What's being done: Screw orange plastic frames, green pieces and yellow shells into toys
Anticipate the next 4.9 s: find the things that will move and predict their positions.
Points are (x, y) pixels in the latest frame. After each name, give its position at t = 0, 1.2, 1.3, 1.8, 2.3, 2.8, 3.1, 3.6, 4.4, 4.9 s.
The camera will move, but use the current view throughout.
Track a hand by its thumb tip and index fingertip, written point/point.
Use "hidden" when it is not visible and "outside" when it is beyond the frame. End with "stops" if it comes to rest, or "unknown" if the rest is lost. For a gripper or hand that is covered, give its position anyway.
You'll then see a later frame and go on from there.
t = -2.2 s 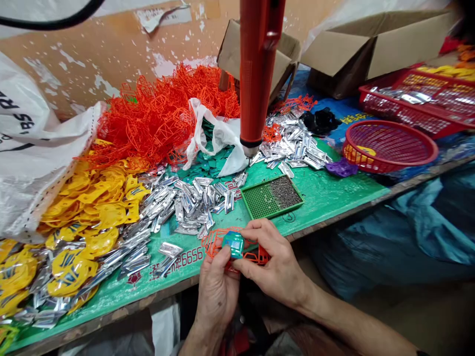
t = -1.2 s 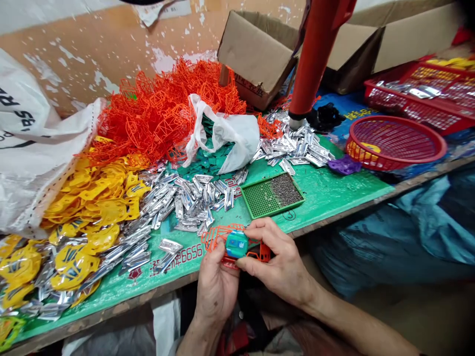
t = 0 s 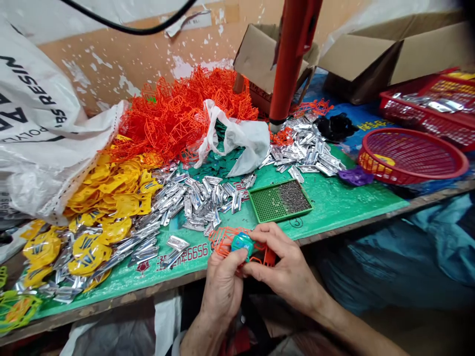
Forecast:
orange plastic frame: (229, 242) (224, 242) (224, 241) (223, 245) (226, 269) (230, 276) (224, 272) (229, 276) (209, 251) (208, 251)
green plastic piece: (242, 245) (237, 244) (237, 244) (234, 252) (242, 278) (245, 287) (239, 281) (242, 284) (222, 251) (220, 250)
left hand: (247, 247)/(245, 233) (244, 248)/(239, 246) (244, 249)/(239, 241) (238, 257)/(232, 241) (247, 278)/(242, 271) (250, 280)/(252, 280) (244, 277)/(249, 273) (247, 277)/(259, 273) (231, 255)/(230, 251) (228, 252)/(225, 254)
right hand: (245, 264)/(244, 239) (249, 257)/(244, 239) (248, 258)/(244, 238) (247, 262)/(253, 249) (256, 273)/(256, 270) (257, 279)/(256, 275) (253, 275)/(249, 267) (255, 277)/(249, 267) (231, 265)/(232, 252) (233, 264)/(231, 246)

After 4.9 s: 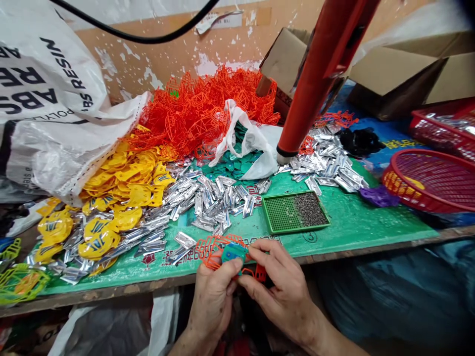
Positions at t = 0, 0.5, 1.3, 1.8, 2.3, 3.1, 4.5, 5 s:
orange plastic frame: (221, 254) (219, 255) (217, 251) (227, 257) (234, 262) (239, 256) (249, 256) (248, 255)
green plastic piece: (234, 254) (232, 254) (232, 251) (232, 254) (236, 254) (242, 252) (251, 251) (251, 251)
red electric screwdriver: (323, 74) (323, 74) (323, 74) (323, 74) (323, 74) (345, 34) (368, 144) (371, 146)
left hand: (241, 258)/(237, 260) (239, 257)/(234, 255) (240, 256)/(237, 254) (240, 257)/(239, 253) (242, 259)/(239, 259) (253, 256)/(241, 250) (262, 255)/(254, 242) (262, 254)/(254, 243)
right hand: (246, 272)/(247, 253) (247, 270)/(244, 250) (248, 269)/(242, 247) (255, 267)/(261, 233) unknown

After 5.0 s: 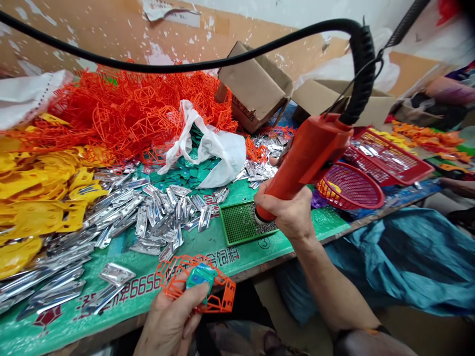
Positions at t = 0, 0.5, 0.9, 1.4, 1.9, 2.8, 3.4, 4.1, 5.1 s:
orange plastic frame: (197, 285) (198, 284) (202, 288) (198, 291) (195, 291) (190, 292) (188, 297) (197, 282) (203, 278)
green plastic piece: (202, 278) (201, 278) (204, 279) (197, 284) (193, 281) (193, 283) (191, 285) (182, 270) (189, 266)
red electric screwdriver: (304, 163) (307, 164) (349, 182) hidden hidden hidden (324, 272) hidden (347, 168)
left hand: (213, 281)/(206, 266) (212, 283)/(206, 270) (209, 283)/(206, 277) (207, 282)/(207, 273) (202, 280)/(203, 272) (203, 283)/(202, 276) (197, 285)/(195, 282) (172, 269)/(177, 270) (181, 269)/(181, 260)
right hand: (255, 194)/(264, 196) (256, 195)/(264, 196) (280, 209)/(287, 207) (245, 283)/(258, 207) (226, 283)/(256, 190) (231, 288)/(256, 216) (221, 289)/(251, 208) (250, 232)/(263, 222) (269, 207)/(278, 210)

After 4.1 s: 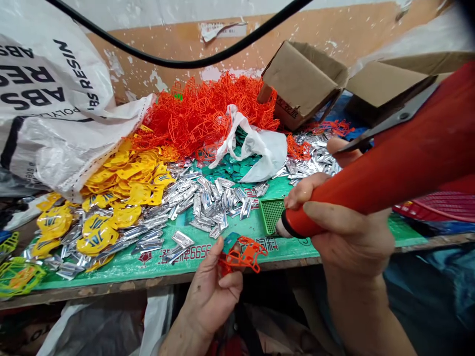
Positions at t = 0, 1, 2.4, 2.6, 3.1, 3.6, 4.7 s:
orange plastic frame: (242, 254) (247, 253) (251, 251) (251, 252) (256, 254) (248, 253) (248, 254)
green plastic piece: (231, 242) (236, 241) (251, 244) stops
red electric screwdriver: (386, 168) (412, 149) (371, 160) (370, 160) (415, 147) (362, 220) (365, 225)
left hand: (222, 240)/(228, 241) (230, 242)/(230, 235) (259, 251)/(250, 240) (259, 252)/(249, 240) (254, 247)/(253, 243) (253, 252)/(253, 249) (253, 250)/(253, 250)
right hand: (304, 203)/(316, 198) (319, 193)/(329, 195) (307, 189)/(315, 190) (306, 189)/(316, 189) (325, 185)/(334, 185) (325, 247)/(336, 198) (312, 258)/(329, 189)

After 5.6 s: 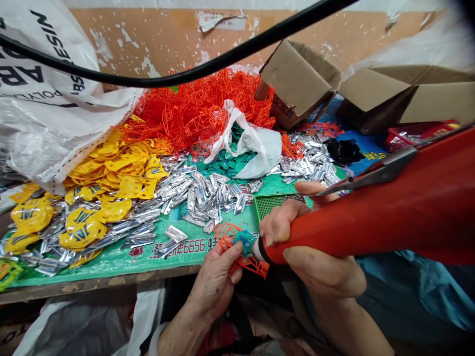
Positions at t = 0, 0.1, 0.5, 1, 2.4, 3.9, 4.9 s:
orange plastic frame: (240, 249) (241, 249) (241, 252) (244, 254) (234, 255) (237, 266) (229, 246)
green plastic piece: (243, 242) (243, 243) (242, 244) (250, 253) (234, 253) (232, 256) (224, 247)
red electric screwdriver: hidden hidden hidden hidden (336, 164) (301, 72) (301, 72)
left hand: (246, 242)/(245, 240) (245, 242)/(244, 241) (245, 242)/(245, 244) (250, 255)/(247, 245) (232, 274)/(242, 278) (229, 281)/(240, 274) (217, 284)/(225, 278)
right hand: (284, 250)/(302, 189) (280, 251)/(299, 192) (278, 261)/(296, 198) (322, 237)/(343, 175) (279, 204)/(284, 204) (243, 269)/(237, 249) (236, 248)/(235, 243)

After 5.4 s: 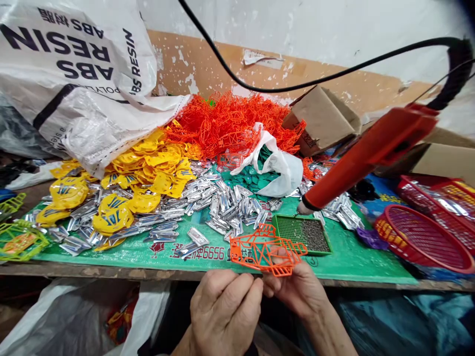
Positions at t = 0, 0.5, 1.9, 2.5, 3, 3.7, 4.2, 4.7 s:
orange plastic frame: (266, 252) (263, 273) (281, 313) (280, 312) (282, 313) (282, 304) stops
green plastic piece: (261, 252) (258, 270) (272, 304) (270, 302) (272, 303) (275, 298) stops
left hand: (250, 291)/(260, 287) (238, 258)/(242, 248) (256, 284)/(263, 296) (254, 282)/(262, 295) (255, 283)/(259, 295) (259, 280)/(263, 286) stops
right hand: (275, 259)/(272, 257) (267, 276)/(263, 265) (269, 284)/(262, 290) (266, 278)/(266, 292) (269, 280)/(270, 293) (275, 275)/(268, 285) unknown

